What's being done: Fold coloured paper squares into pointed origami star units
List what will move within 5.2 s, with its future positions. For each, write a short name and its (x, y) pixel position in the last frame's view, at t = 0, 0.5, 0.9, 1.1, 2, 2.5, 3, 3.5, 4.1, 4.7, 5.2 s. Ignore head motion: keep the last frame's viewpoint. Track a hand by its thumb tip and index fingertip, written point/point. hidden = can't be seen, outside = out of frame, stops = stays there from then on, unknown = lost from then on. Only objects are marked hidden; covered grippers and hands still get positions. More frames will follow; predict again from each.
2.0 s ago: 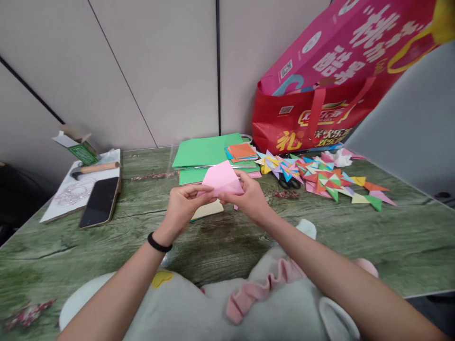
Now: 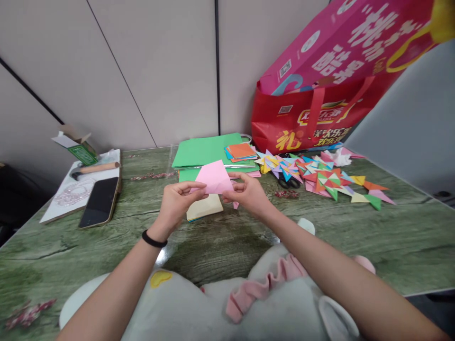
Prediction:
pink origami paper: (214, 178) (207, 174) (213, 183) (220, 187) (225, 183) (227, 196) (222, 199) (215, 200) (213, 203) (210, 209) (209, 210)
left hand: (210, 192)/(206, 187) (200, 186)/(198, 179) (208, 194)/(203, 172) (214, 200)/(207, 174) (211, 196)/(199, 171) (210, 197)/(199, 175) (212, 194)/(211, 182) (214, 193)/(213, 202) (212, 192)/(213, 196) (213, 198)/(213, 203) (217, 202)/(216, 209)
right hand: (222, 195)/(226, 177) (226, 187)/(231, 177) (221, 190)/(230, 169) (216, 199)/(224, 176) (220, 195)/(223, 179) (224, 189)/(229, 171) (225, 190)/(223, 186) (220, 192)/(218, 190) (220, 196)/(221, 194) (222, 203)/(212, 201) (217, 214)/(212, 213)

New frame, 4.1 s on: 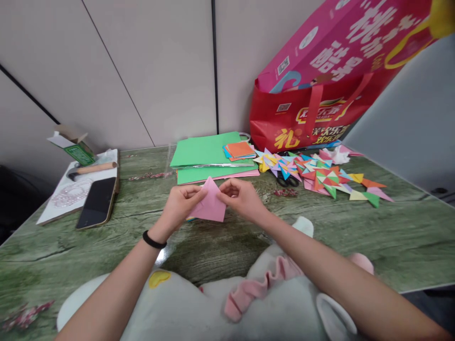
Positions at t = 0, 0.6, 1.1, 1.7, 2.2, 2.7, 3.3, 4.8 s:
pink origami paper: (210, 203) (208, 209) (207, 210) (210, 207) (208, 208) (212, 213) (213, 215) (211, 210)
left hand: (210, 192)/(211, 195) (211, 197)/(211, 203) (215, 201)/(214, 208) (212, 194)/(211, 198) (216, 197)/(217, 202) (218, 200)/(215, 208) (220, 208)/(213, 215) (216, 201)/(212, 209)
right hand: (217, 196)/(219, 194) (220, 203)/(209, 201) (215, 213)/(210, 212) (215, 195)/(212, 191) (212, 201)/(207, 196) (213, 205)/(217, 200) (213, 203)/(218, 199) (215, 201)/(216, 192)

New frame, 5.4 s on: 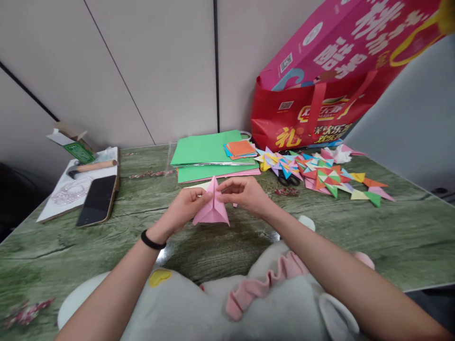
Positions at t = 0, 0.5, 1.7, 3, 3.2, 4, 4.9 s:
left hand: (215, 195)/(208, 207) (216, 195)/(210, 207) (217, 196)/(208, 208) (221, 206)/(208, 211) stops
right hand: (218, 200)/(218, 192) (217, 203)/(218, 194) (218, 208)/(218, 198) (218, 192)/(217, 188) (218, 192)/(217, 190) (219, 188)/(222, 193) (217, 199)/(219, 191)

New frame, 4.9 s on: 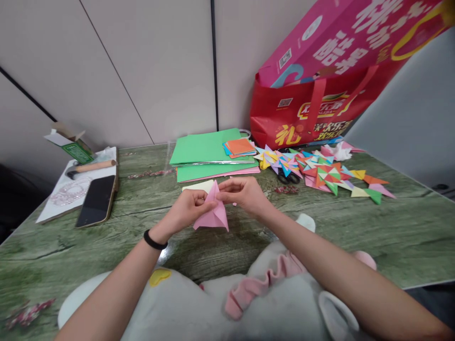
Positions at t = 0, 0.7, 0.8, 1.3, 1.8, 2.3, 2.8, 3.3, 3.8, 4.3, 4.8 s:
pink origami paper: (214, 209) (214, 211) (214, 211) (217, 211) (219, 213) (213, 207) (211, 208) (217, 220) (218, 220) (218, 229) (218, 221)
right hand: (216, 198)/(218, 191) (217, 196)/(219, 190) (216, 196)/(219, 191) (214, 183)/(218, 193) (215, 180)/(217, 190) (214, 186)/(219, 196) (213, 193)/(216, 199) (213, 192)/(216, 197) (208, 207)/(214, 199) (210, 196)/(224, 203) (212, 195)/(215, 200)

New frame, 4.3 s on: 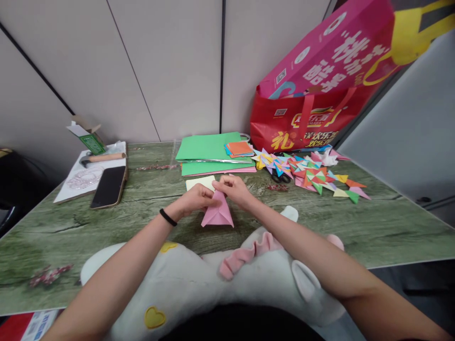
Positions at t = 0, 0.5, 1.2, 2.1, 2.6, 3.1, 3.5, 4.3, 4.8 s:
pink origami paper: (218, 210) (218, 205) (214, 199) (205, 185) (211, 191) (209, 195) (208, 195) (209, 193) (209, 191)
left hand: (225, 204)/(211, 208) (223, 200)/(214, 204) (218, 186)/(213, 189) (204, 173)/(198, 179) (211, 179)/(208, 182) (213, 180)/(208, 184) (212, 180)/(206, 187) (215, 192)/(212, 186) (217, 192)/(213, 186)
right hand: (212, 183)/(223, 191) (214, 183)/(216, 189) (216, 189)/(218, 192) (223, 185)/(223, 189) (220, 180)/(221, 182) (215, 188)/(216, 185) (217, 194)/(212, 192) (218, 193)/(215, 191) (216, 194)/(219, 188)

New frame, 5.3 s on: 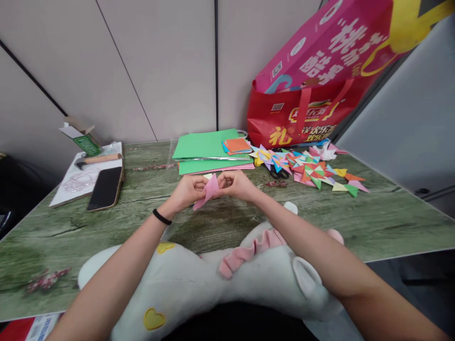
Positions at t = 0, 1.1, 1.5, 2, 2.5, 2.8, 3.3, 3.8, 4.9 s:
pink origami paper: (209, 190) (212, 178) (214, 176) (213, 175) (213, 176) (213, 178) (212, 176) (213, 174) (213, 188)
left hand: (215, 197)/(215, 190) (210, 177)/(207, 178) (214, 183)/(211, 179) (213, 181)/(213, 175) (215, 189)/(217, 174) (216, 187)/(216, 182) (213, 184)/(213, 177) (207, 186)/(213, 173) (214, 187)/(206, 185)
right hand: (214, 198)/(218, 188) (216, 184)/(217, 178) (216, 182)/(218, 177) (216, 182)/(221, 177) (218, 182)/(216, 177) (213, 189)/(213, 182) (217, 185)/(214, 179) (221, 178)/(223, 171) (215, 193)/(211, 176)

